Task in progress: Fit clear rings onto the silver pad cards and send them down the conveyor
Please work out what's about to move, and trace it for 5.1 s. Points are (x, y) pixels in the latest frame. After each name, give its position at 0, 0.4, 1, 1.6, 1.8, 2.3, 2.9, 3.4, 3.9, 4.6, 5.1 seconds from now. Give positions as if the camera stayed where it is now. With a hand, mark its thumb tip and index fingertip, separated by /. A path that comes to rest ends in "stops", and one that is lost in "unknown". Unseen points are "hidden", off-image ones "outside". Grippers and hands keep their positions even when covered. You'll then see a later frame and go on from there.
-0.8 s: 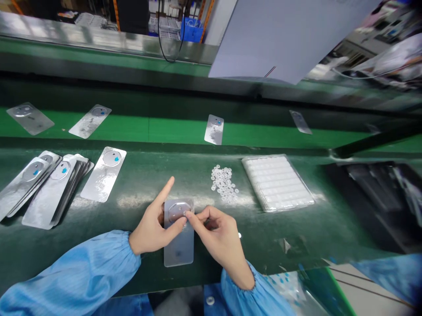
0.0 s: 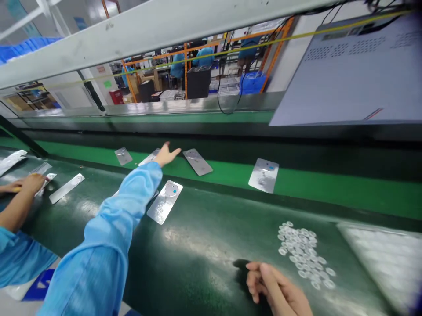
silver pad card: (149, 158) (153, 152) (222, 263) (224, 268) (224, 272) (223, 271) (223, 270) (224, 270) (221, 270) (224, 279) (222, 279)
left hand: (189, 140)/(185, 139) (188, 167)/(186, 162) (241, 247)/(239, 242) (239, 248)/(238, 254) (230, 241)/(233, 255) (225, 234)/(233, 245) (233, 238)/(238, 241) (229, 233)/(234, 239) (226, 236)/(223, 220) (248, 276)/(250, 272) (245, 276)/(250, 274)
right hand: (261, 266)/(246, 272) (255, 268)/(239, 259) (231, 273)/(238, 298) (244, 258)/(235, 247) (242, 255)/(235, 250) (262, 266)/(255, 272) outside outside (269, 315)/(257, 315) (249, 269)/(250, 262) (246, 269)/(246, 279)

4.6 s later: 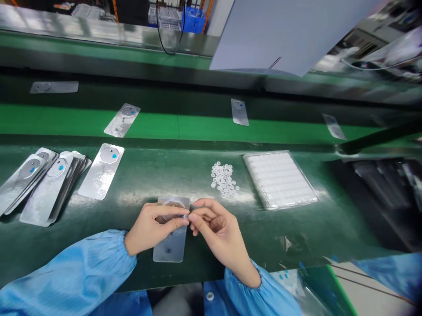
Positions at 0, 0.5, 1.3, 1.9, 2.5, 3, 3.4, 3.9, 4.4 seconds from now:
silver pad card: (171, 231) (170, 232) (169, 233) (170, 232) (170, 227) (169, 228) (168, 229) (173, 221) (185, 216)
left hand: (190, 220)/(191, 215) (187, 221)/(191, 217) (189, 224)/(190, 208) (186, 226)/(166, 175) (182, 205)/(178, 188) (183, 210)/(179, 189) (184, 213)/(182, 192) (177, 199)/(176, 188) (186, 217)/(187, 214)
right hand: (191, 216)/(191, 208) (189, 216)/(188, 223) (185, 216)/(186, 223) (181, 214)/(183, 224) (185, 208)/(185, 206) (177, 215)/(179, 205) (176, 213)/(178, 208) (180, 205)/(179, 195) (189, 212)/(185, 215)

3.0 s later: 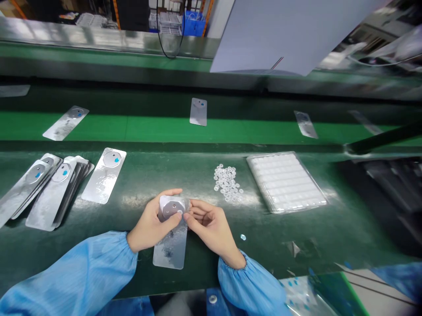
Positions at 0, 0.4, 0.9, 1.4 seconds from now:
silver pad card: (171, 233) (170, 233) (175, 225) (187, 220)
left hand: (185, 214)/(181, 192) (186, 217)/(184, 196) (179, 203)/(178, 192) (188, 222)/(189, 219)
right hand: (179, 219)/(181, 209) (178, 217)/(180, 212) (183, 209)/(182, 199) (191, 217)/(188, 220)

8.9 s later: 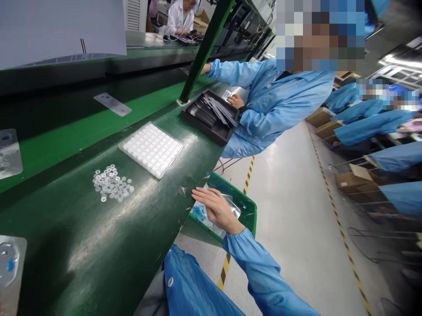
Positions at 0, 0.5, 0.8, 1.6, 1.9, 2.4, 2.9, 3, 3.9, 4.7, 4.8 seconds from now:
silver pad card: hidden hidden hidden (47, 306) (46, 312) (47, 314) (47, 314) (47, 314) outside outside outside
silver pad card: (9, 154) (9, 154) (9, 154) (9, 154) (9, 154) outside outside outside outside stops
right hand: (210, 207)/(198, 207) (218, 187)/(206, 178) (227, 186)/(225, 188) (49, 302)/(74, 305) (54, 281)/(80, 285) (86, 232)/(89, 234) (90, 231)/(90, 233) (89, 236)/(90, 240) (58, 306)/(61, 292) (59, 289)/(47, 296) (58, 290)/(48, 296)

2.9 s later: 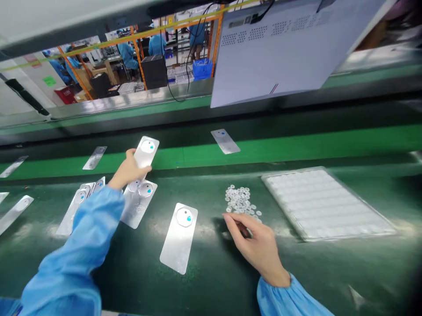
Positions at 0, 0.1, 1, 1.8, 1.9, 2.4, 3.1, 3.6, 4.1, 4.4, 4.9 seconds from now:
silver pad card: (179, 238) (179, 238) (183, 245) (180, 253) (180, 253) (180, 247) (184, 244) (184, 245) (177, 239) stops
silver pad card: (144, 155) (133, 188) (131, 203) stops
small clear ring: hidden hidden hidden hidden hidden hidden hidden (254, 217) (193, 232) (192, 235) (189, 227)
left hand: (150, 169)/(135, 154) (141, 197)/(127, 176) (189, 227)/(188, 213) (187, 242)/(194, 219) (188, 242)/(194, 219) (186, 237)/(192, 215) (190, 228)/(189, 216) (189, 229)/(178, 201) (195, 237)/(198, 228) (196, 237)/(196, 233) (195, 239)/(173, 199)
right hand: (228, 218)/(223, 220) (225, 221)/(220, 224) (192, 241)/(193, 236) (193, 233)/(187, 230) (193, 232)/(188, 231) (200, 232)/(194, 232) (302, 258)/(297, 252) (249, 214)/(249, 223) (188, 232)/(195, 242) (188, 235)/(194, 243) (190, 226)/(191, 237)

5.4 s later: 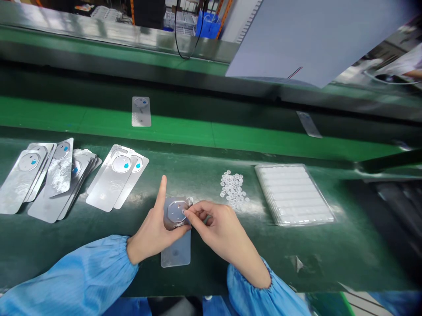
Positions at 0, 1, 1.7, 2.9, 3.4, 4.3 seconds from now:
silver pad card: (177, 233) (175, 194) (172, 93) stops
silver pad card: (141, 111) (141, 111) (118, 91) (172, 209) (172, 211) (178, 219)
left hand: (190, 225)/(160, 176) (159, 174)/(153, 154) (139, 105)/(135, 101) (181, 190)/(178, 194) (175, 186)/(180, 198) (179, 194)/(170, 209)
right hand: (185, 211)/(184, 221) (184, 187)/(188, 199) (184, 184)/(171, 183) (187, 193)/(179, 188) (190, 194)/(184, 195) (192, 195)/(184, 197)

